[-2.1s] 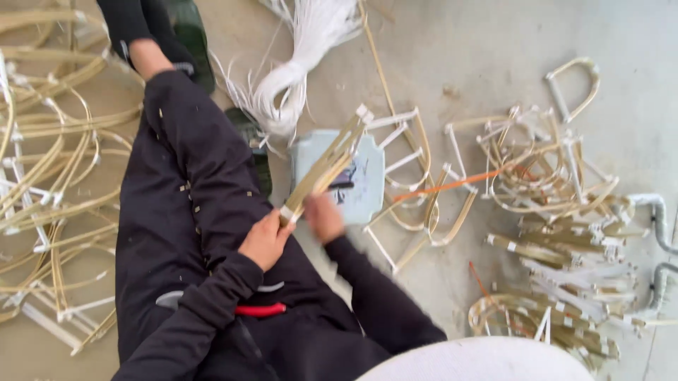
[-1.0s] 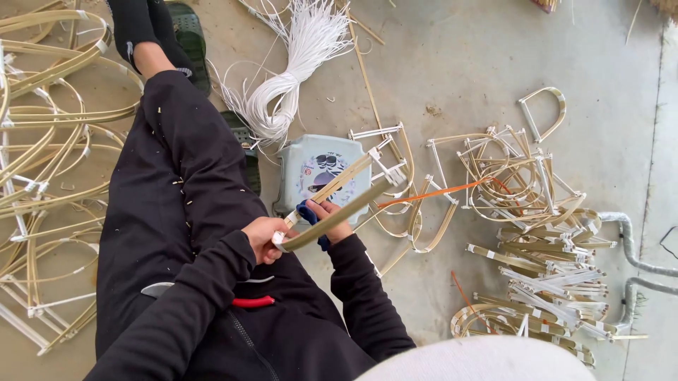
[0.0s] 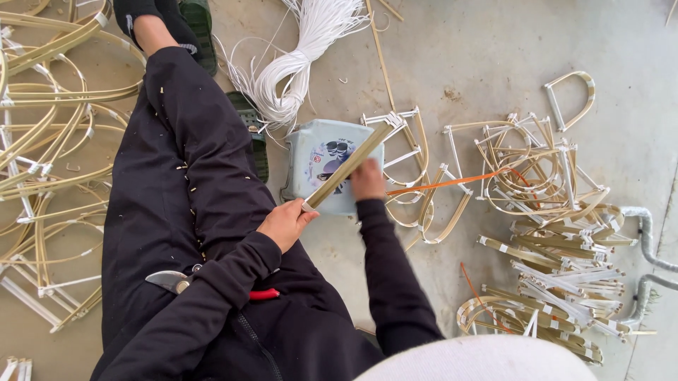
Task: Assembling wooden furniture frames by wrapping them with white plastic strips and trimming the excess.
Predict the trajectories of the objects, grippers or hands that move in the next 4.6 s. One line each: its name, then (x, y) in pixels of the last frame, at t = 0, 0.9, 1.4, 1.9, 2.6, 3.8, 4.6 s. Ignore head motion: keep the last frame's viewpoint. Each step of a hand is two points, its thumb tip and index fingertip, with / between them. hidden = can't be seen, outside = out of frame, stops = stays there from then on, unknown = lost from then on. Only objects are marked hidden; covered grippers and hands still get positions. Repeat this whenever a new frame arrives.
U-shaped bamboo frame with white crossbar: (352, 164) (331, 146) (336, 142) (346, 144) (347, 148) (282, 148) (257, 232)
dark blue cloth: (343, 211) (359, 220) (339, 193) (337, 181) (334, 177) hidden (341, 203)
left hand: (316, 212)/(302, 212) (300, 205)/(296, 205) (300, 206)/(296, 192) (309, 194)/(299, 188) (308, 193)/(299, 187) (235, 189)/(238, 198) (176, 204)/(190, 199)
right hand: (352, 164)/(354, 155) (366, 202)/(363, 199) (331, 185)/(331, 183) (336, 179)/(343, 167) (331, 179)/(334, 169) (374, 168)/(341, 153) (318, 258)/(307, 250)

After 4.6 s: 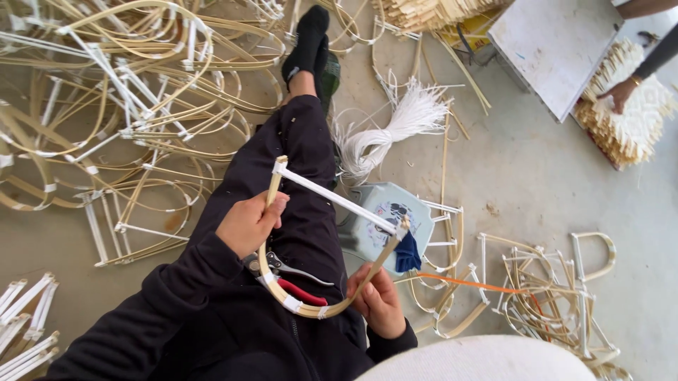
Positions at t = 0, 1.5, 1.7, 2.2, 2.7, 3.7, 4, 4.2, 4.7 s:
U-shaped bamboo frame with white crossbar: (328, 246) (201, 318) (185, 314) (181, 333) (244, 357) (134, 307) (223, 345) (249, 358) (280, 356)
red-handled pruning shears: (282, 277) (282, 277) (284, 269) (371, 261) (374, 277) (388, 244) (363, 271) (349, 287) (355, 288)
left hand: (283, 199)/(285, 202) (259, 241)/(269, 241) (243, 239)/(255, 236) (241, 255)/(257, 230) (251, 302)/(256, 282) (224, 249)/(215, 253) (272, 254)/(280, 263) (284, 267)/(296, 272) (290, 275)/(308, 261)
right hand: (369, 286)/(360, 277) (305, 299)/(304, 264) (299, 300)/(307, 261) (364, 295)/(354, 277) (368, 319)/(366, 277) (379, 285)/(376, 246) (359, 319)/(352, 280) (346, 334)/(344, 298) (345, 332)/(346, 309)

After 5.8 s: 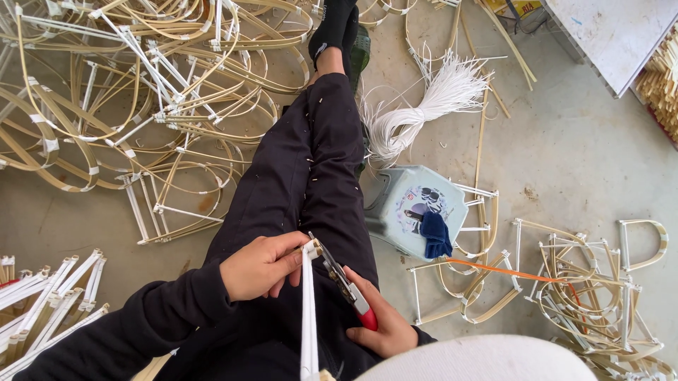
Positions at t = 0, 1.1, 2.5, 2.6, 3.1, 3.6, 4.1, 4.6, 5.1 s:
U-shaped bamboo frame with white crossbar: (291, 333) (280, 335) (309, 284) (280, 295) (285, 309) (240, 269) hidden hidden hidden
U-shaped bamboo frame with white crossbar: (474, 222) (474, 222) (474, 222) (474, 222) (474, 222) (474, 222) (474, 222) (474, 222) (521, 188)
red-handled pruning shears: (345, 284) (341, 282) (384, 249) (380, 260) (356, 274) (378, 256) (413, 198) (404, 201) (404, 201)
left hand: (303, 255)/(317, 255) (311, 259)/(324, 259) (324, 241)/(329, 246) (316, 238)/(319, 252) (313, 241)/(312, 264) (270, 213)/(285, 188) (221, 166)/(217, 157) (297, 186)/(296, 188) (345, 199)/(351, 185)
right hand: (351, 337)/(345, 269) (344, 318)/(342, 283) (379, 302)/(370, 250) (373, 315)/(358, 270) (358, 333)/(355, 269) (367, 306)/(372, 252) (403, 217)/(426, 204) (478, 217)/(487, 210) (486, 214)/(492, 205)

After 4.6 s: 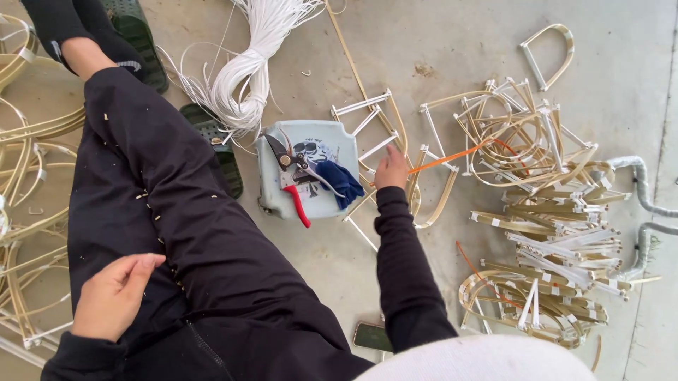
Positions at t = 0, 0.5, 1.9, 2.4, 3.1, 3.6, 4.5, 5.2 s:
U-shaped bamboo frame with white crossbar: (375, 138) (397, 126) (203, 346) (195, 369) (226, 334) (220, 335) (214, 328) (200, 349)
left hand: (150, 260)/(156, 257) (186, 275)/(186, 253) (140, 380)/(163, 362) outside (184, 328)/(209, 334) (209, 367)/(204, 342) (201, 359)/(193, 336) (177, 366)/(182, 361)
right hand: (383, 159)/(388, 148) (374, 173)/(376, 160) (273, 334)/(250, 302) (233, 380)/(240, 357) (274, 315)/(294, 319) (292, 291)/(305, 303) (262, 296)/(277, 306) (234, 339)/(237, 338)

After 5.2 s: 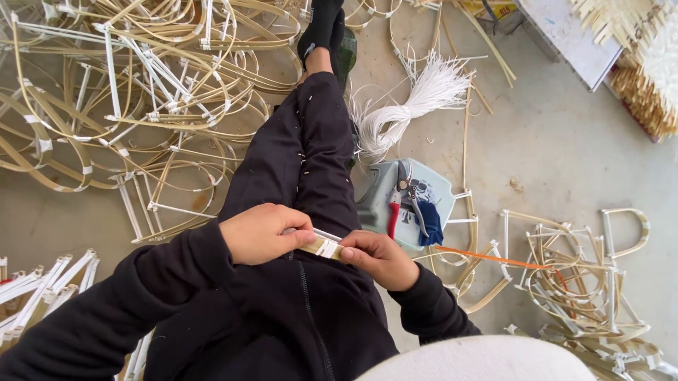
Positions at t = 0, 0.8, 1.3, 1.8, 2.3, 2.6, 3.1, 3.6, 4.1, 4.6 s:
U-shaped bamboo frame with white crossbar: (320, 243) (322, 239) (334, 230) (334, 234) (333, 234) (338, 219) (335, 225) (317, 161) (323, 167) (297, 135)
left hand: (313, 238)/(308, 243) (305, 230)/(302, 235) (327, 223)/(320, 229) (324, 233)/(332, 220) (330, 250)/(340, 228) (323, 220)/(341, 189) (275, 159)/(284, 151) (247, 125)/(254, 104) (245, 145)/(252, 125) (251, 174)/(278, 179)
right hand: (345, 251)/(339, 256) (353, 244)/(349, 253) (326, 246)/(345, 218) (335, 248)/(346, 214) (334, 251)/(337, 232) (348, 240)/(363, 200) (417, 217)/(420, 197) (437, 220)/(435, 204) (399, 229)/(386, 215) (453, 257)/(437, 248)

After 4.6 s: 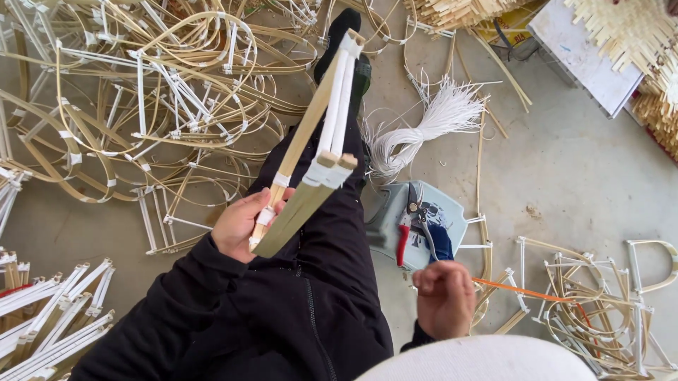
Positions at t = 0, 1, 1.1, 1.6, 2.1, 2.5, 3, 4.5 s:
U-shaped bamboo frame with white crossbar: (309, 153) (351, 211) (352, 210) (351, 219) (350, 226) (272, 256) (278, 317) (289, 338)
red-handled pruning shears: (413, 221) (413, 221) (413, 221) (413, 221) (413, 221) (413, 221) (402, 220) (336, 285)
left hand: (264, 189)/(290, 194) (271, 247)/(282, 227) (270, 238)/(278, 220) (311, 164)/(312, 139) (303, 159)/(309, 158) (286, 157)/(286, 167) (308, 241)/(320, 242) (308, 260)/(306, 272)
right hand: (460, 276)/(443, 267) (392, 240)/(386, 219) (399, 240)/(390, 221) (386, 254)/(383, 233) (372, 276)/(379, 246) (418, 238)/(434, 224) (395, 242)/(405, 232) (338, 320)/(337, 292)

